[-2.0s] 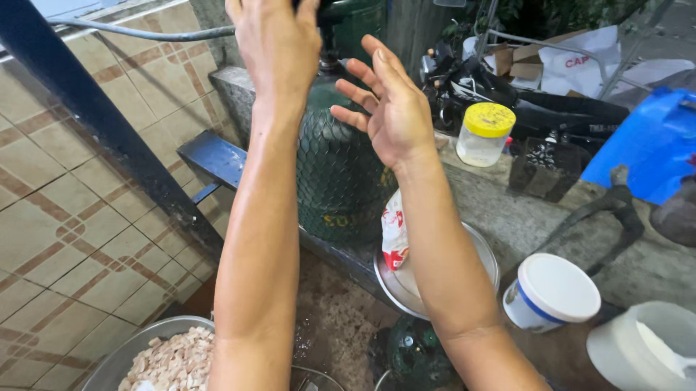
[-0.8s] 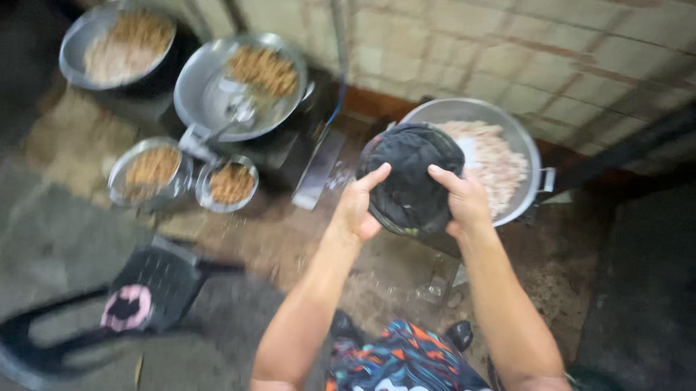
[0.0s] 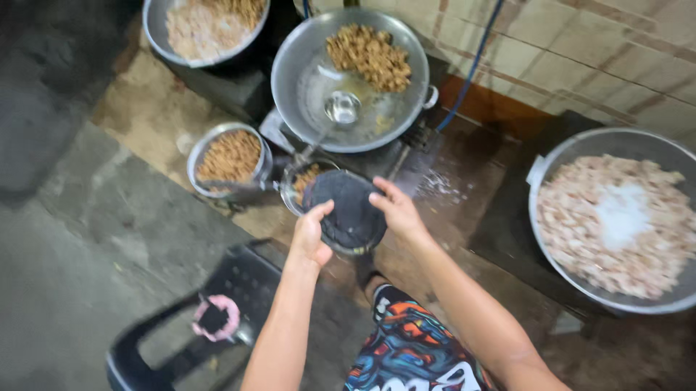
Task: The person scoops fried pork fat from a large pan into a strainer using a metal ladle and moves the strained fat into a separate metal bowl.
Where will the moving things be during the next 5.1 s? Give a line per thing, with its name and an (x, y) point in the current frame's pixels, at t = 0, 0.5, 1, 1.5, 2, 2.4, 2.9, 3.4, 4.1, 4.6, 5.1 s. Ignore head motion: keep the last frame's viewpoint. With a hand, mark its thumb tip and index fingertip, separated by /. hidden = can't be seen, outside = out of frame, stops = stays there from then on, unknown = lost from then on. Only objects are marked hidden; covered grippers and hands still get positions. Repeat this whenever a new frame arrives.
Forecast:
round black pot holder: (346, 211) (271, 148) (276, 99) (287, 100) (299, 102) (303, 110) (298, 113) stops
long-handled metal ladle: (337, 116) (337, 116) (337, 116) (349, 112) (349, 121) (357, 125) (387, 106) (375, 106) (329, 121) (318, 167) (325, 183)
large aluminum wok with fried pork: (350, 80) (350, 80) (350, 80) (350, 80) (355, 92) (348, 84) (335, 81) (335, 76) (335, 77) stops
left hand: (330, 201)/(341, 194) (260, 140)/(269, 140) (276, 97)/(273, 96) (290, 84)/(296, 92) (302, 96)/(300, 101) (306, 104)/(302, 112) (299, 107)/(299, 107) stops
right hand: (371, 198)/(374, 180) (336, 160)/(339, 160) (327, 168)/(325, 176) (331, 156)/(323, 158) (331, 164)/(327, 165) (337, 168)/(335, 169) (369, 150)/(379, 153) (360, 147)/(369, 151) (323, 181)/(322, 180) (305, 238)/(307, 235) (305, 244)/(317, 239)

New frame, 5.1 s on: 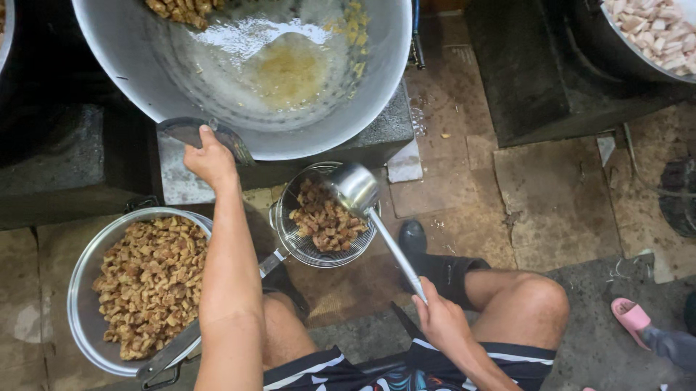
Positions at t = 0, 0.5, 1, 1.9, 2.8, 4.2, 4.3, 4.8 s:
round black pot holder: (206, 137) (207, 136) (221, 133) (221, 121) (219, 125) (221, 127) (220, 120) (220, 117)
long-handled metal ladle: (359, 199) (391, 192) (332, 59) (295, 59) (366, 186) (323, 14) (315, 36) (297, 71)
large aluminum wok with fried pork: (242, 24) (245, 10) (245, 6) (240, 2) (241, 19) (238, 8) (241, 7) (240, 1)
left hand: (203, 128)/(205, 130) (203, 127)/(203, 129) (215, 119)/(215, 127) (216, 109)/(215, 117) (215, 114)/(215, 120) (214, 113)/(210, 117) (217, 114)/(216, 121) (216, 109)/(214, 112)
right hand: (416, 300)/(420, 278) (450, 300)/(437, 289) (426, 170)/(409, 164) (373, 122)/(360, 132) (418, 287)/(423, 268) (370, 87)/(381, 78) (362, 112)/(371, 103) (390, 158)/(374, 161)

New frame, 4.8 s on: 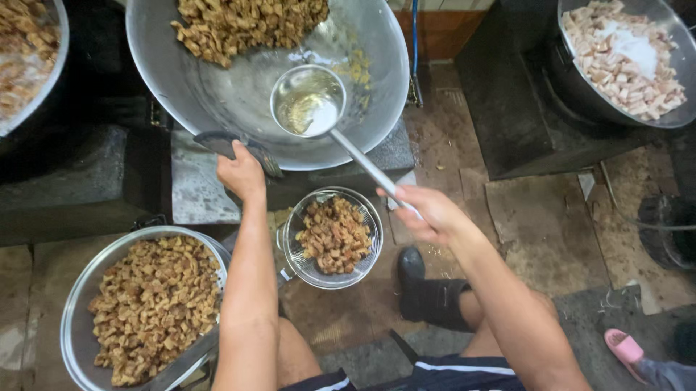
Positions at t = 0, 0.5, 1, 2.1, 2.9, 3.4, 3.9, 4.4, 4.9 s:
long-handled metal ladle: (318, 113) (380, 194) (371, 217) (339, 55) (334, 127) (379, 208) (373, 215) (416, 140) (336, 44)
large aluminum wok with fried pork: (268, 52) (265, 66) (269, 70) (261, 63) (268, 61) (265, 67) (268, 68) (269, 60) (268, 51)
right hand: (399, 191)/(383, 193) (473, 314)/(452, 300) (423, 319)/(429, 297) (374, 122)/(384, 116) (430, 227)/(409, 221) (439, 317)/(432, 299) (423, 320)/(428, 293) (464, 269)/(443, 261) (371, 103)/(381, 100)

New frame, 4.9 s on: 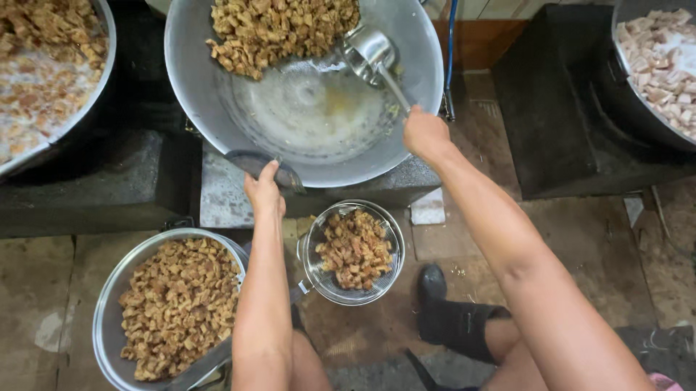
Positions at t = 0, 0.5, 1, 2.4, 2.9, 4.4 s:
long-handled metal ladle: (373, 59) (324, 119) (383, 151) (425, 194) (367, 81) (392, 235)
right hand: (405, 119)/(416, 116) (378, 164)/(380, 173) (475, 275)/(459, 263) (506, 327)/(481, 312) (398, 142)/(407, 135) (448, 348)/(455, 319)

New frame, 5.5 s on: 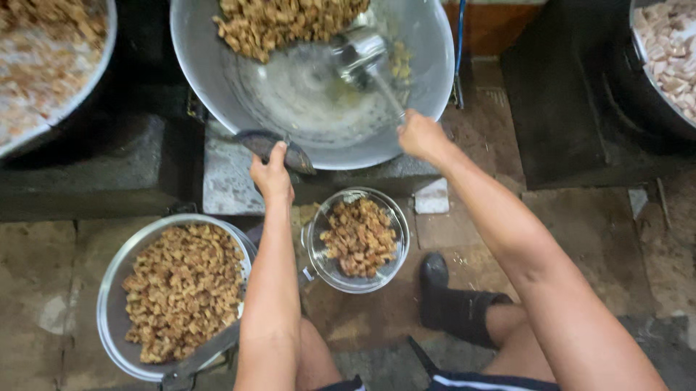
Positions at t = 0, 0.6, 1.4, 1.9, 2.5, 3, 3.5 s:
long-handled metal ladle: (363, 59) (369, 124) (395, 224) (434, 184) (364, 64) (360, 107) (416, 207)
large aluminum wok with fried pork: (312, 50) (314, 53) (313, 59) (316, 57) (311, 50) (314, 42) (310, 64)
right hand: (400, 127)/(408, 119) (451, 243)/(439, 227) (449, 340)/(456, 308) (512, 320)/(484, 304) (398, 134)/(405, 126) (439, 217)/(428, 204) (468, 337)/(474, 307)

